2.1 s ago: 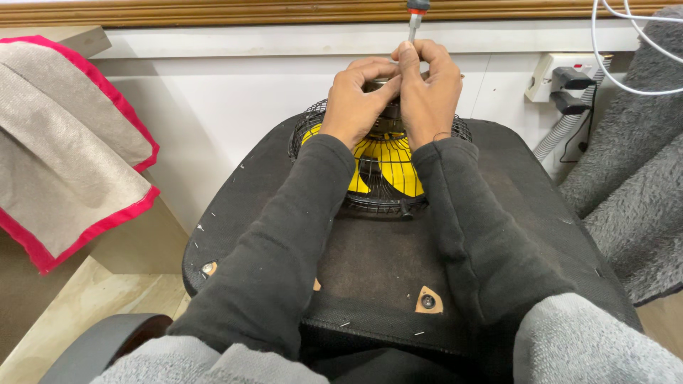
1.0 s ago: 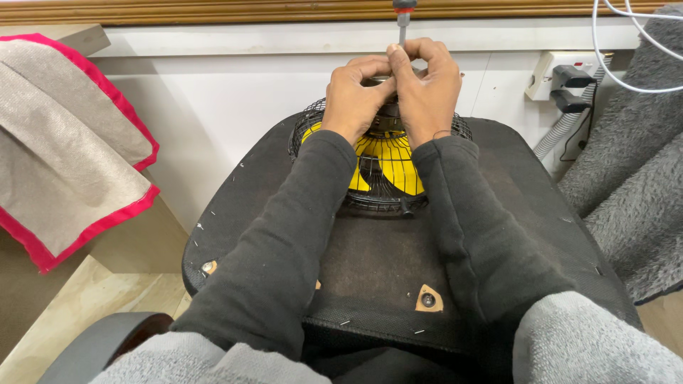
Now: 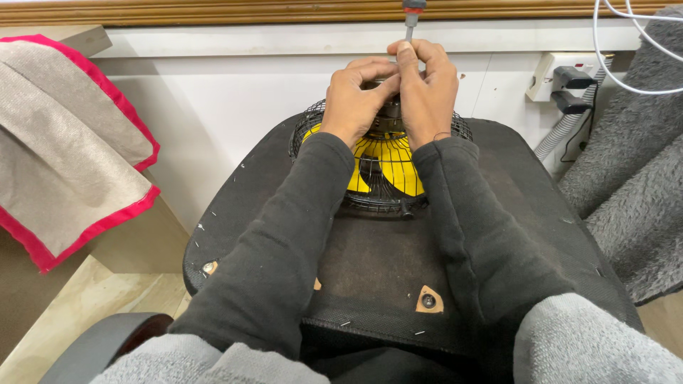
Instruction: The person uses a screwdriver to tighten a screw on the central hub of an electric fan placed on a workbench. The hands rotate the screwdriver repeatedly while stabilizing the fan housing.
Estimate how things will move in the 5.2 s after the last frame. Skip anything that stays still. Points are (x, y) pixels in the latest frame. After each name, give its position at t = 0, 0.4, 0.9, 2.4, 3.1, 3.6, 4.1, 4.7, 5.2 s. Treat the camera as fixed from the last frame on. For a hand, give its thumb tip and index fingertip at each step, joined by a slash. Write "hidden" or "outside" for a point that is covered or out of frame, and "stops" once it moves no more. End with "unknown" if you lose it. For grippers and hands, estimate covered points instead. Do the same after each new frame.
right hand: (402, 45)/(393, 50) (407, 49)/(395, 55) (399, 50)/(397, 51) (404, 47)/(390, 51) (402, 49)/(392, 56) (404, 49)/(396, 48) (399, 50)/(395, 54) (403, 41)/(390, 52) (392, 54)/(394, 51)

